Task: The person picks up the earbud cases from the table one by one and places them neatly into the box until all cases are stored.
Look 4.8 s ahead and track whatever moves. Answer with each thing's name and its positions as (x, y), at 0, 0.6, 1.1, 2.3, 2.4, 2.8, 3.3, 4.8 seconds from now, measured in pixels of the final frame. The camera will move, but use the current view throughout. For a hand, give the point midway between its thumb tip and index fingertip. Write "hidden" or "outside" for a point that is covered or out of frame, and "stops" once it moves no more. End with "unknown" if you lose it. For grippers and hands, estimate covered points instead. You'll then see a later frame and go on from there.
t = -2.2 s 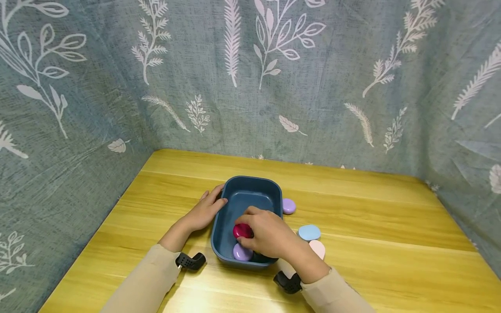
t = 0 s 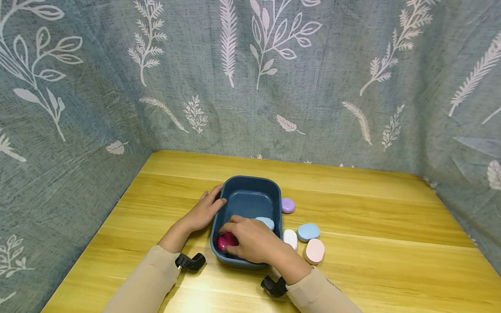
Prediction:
right hand: (228, 238) (232, 237) (239, 232) (265, 222) (268, 221) (278, 219) (289, 212) (305, 226)

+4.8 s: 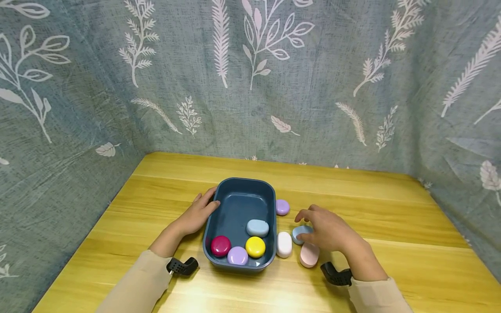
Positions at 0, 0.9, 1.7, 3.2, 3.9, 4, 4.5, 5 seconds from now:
light blue oval earbud case: (303, 235) (302, 234) (301, 233) (300, 224) (298, 219) (297, 219) (291, 220) (285, 220)
right hand: (300, 228) (298, 234) (298, 232) (296, 221) (293, 216) (292, 216) (287, 217) (282, 217)

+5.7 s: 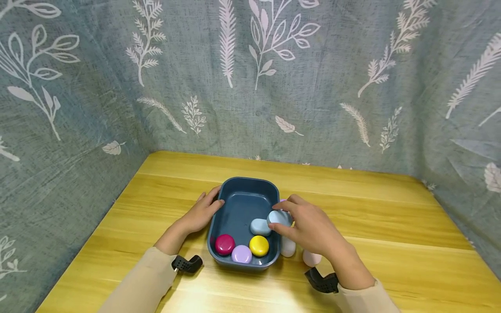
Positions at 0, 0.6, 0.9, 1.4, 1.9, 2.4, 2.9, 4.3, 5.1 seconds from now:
light blue oval earbud case: (279, 220) (270, 221) (266, 221) (259, 222) (254, 224) (251, 224) (246, 226) (242, 230) (242, 231)
right hand: (276, 216) (267, 218) (263, 218) (258, 220) (253, 223) (249, 223) (244, 225) (240, 228) (241, 230)

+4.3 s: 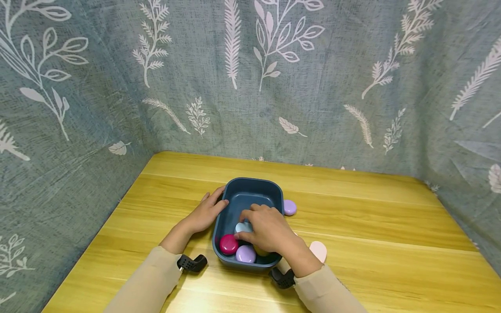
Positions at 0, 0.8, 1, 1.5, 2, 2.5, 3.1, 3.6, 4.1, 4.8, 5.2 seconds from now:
right hand: (244, 228) (245, 230) (244, 229) (245, 227) (249, 226) (255, 224) (264, 221) (275, 219) (284, 218) (292, 221) (295, 224)

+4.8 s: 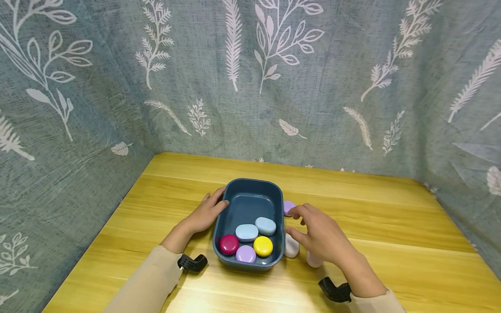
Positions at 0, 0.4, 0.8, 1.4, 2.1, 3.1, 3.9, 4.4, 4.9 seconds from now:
white oval earbud case: (292, 245) (292, 245) (292, 245) (293, 245) (295, 243) (293, 240) (291, 240) (296, 236) (295, 228)
right hand: (292, 222) (294, 224) (296, 231) (292, 238) (293, 237) (291, 238) (290, 235) (293, 231) (295, 223)

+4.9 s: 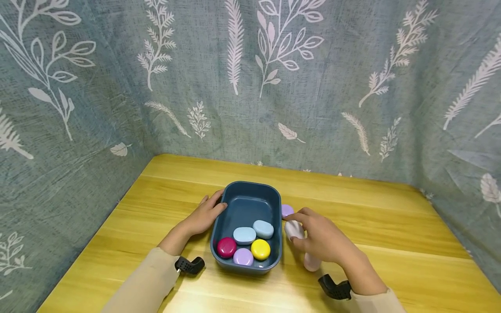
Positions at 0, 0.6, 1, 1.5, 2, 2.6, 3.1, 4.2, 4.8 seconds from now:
white oval earbud case: (294, 230) (291, 218) (283, 213) (270, 209) (258, 207) (249, 207) (244, 212) (243, 218) (243, 217)
right hand: (293, 226) (290, 217) (282, 211) (269, 207) (259, 206) (250, 207) (247, 212) stops

